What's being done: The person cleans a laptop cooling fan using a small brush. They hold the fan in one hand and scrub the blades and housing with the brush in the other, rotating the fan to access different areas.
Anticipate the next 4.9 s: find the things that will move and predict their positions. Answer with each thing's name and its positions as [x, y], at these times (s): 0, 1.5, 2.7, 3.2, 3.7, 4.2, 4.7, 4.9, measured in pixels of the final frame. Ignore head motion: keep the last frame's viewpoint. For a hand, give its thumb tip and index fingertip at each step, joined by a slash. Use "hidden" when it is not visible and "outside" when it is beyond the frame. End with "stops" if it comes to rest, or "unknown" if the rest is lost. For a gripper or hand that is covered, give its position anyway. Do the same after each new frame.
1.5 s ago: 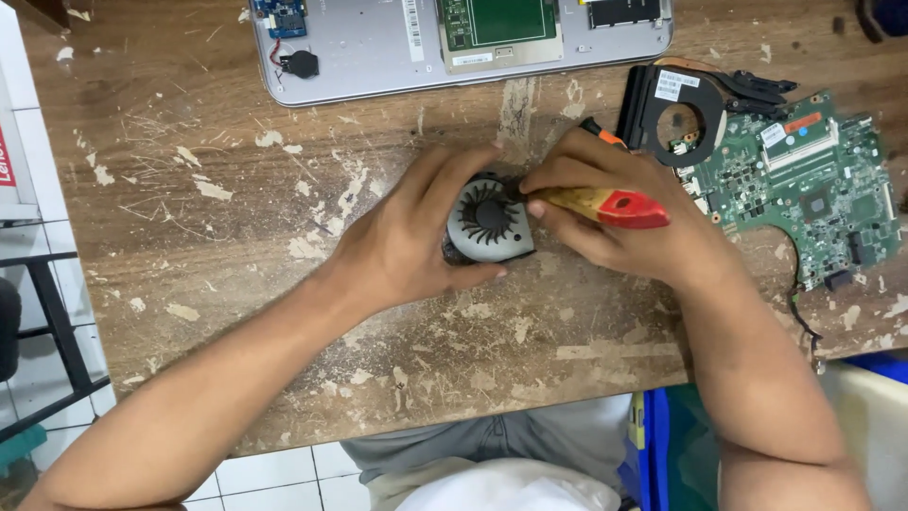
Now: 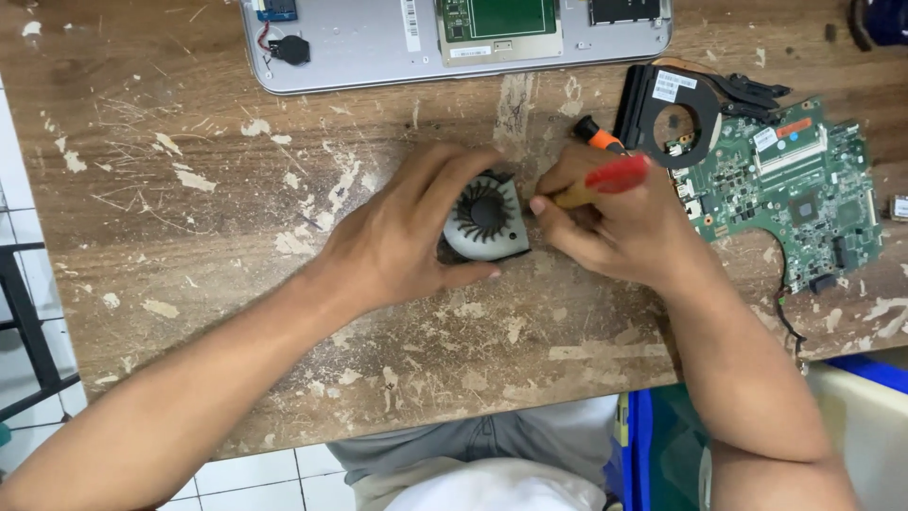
small brush with red-tipped wooden handle: [589, 187] [581, 205] [534, 210] [559, 192] [632, 196] [614, 185] [557, 191] [553, 206]
left hand: [499, 267]/[494, 162] [493, 272]/[492, 164] [497, 276]/[486, 127] [502, 283]/[489, 129] stops
right hand: [530, 204]/[542, 207] [515, 221]/[522, 215] [467, 212]/[478, 192] [502, 223]/[513, 209] [547, 214]/[543, 190] [530, 210]/[542, 185] [503, 221]/[516, 204] [502, 230]/[512, 210]

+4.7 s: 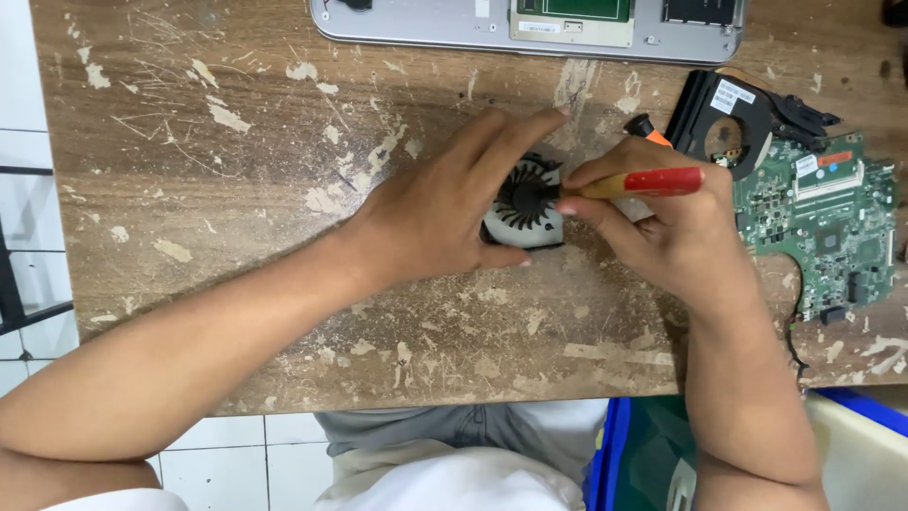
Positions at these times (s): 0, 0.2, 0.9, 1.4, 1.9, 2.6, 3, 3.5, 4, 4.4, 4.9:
small brush with red-tipped wooden handle: [619, 185] [612, 199] [566, 221] [574, 189] [599, 165] [623, 208] [596, 211] [564, 179] [590, 174] [619, 183] [624, 211]
right hand: [554, 208]/[573, 192] [553, 217]/[569, 199] [506, 234]/[516, 210] [510, 199]/[525, 184] [541, 177]/[554, 160] [563, 243]/[572, 217] [535, 244]/[540, 223] [506, 186]/[519, 165] [544, 175]/[559, 176] [564, 190]/[579, 188] [569, 235]/[585, 223]

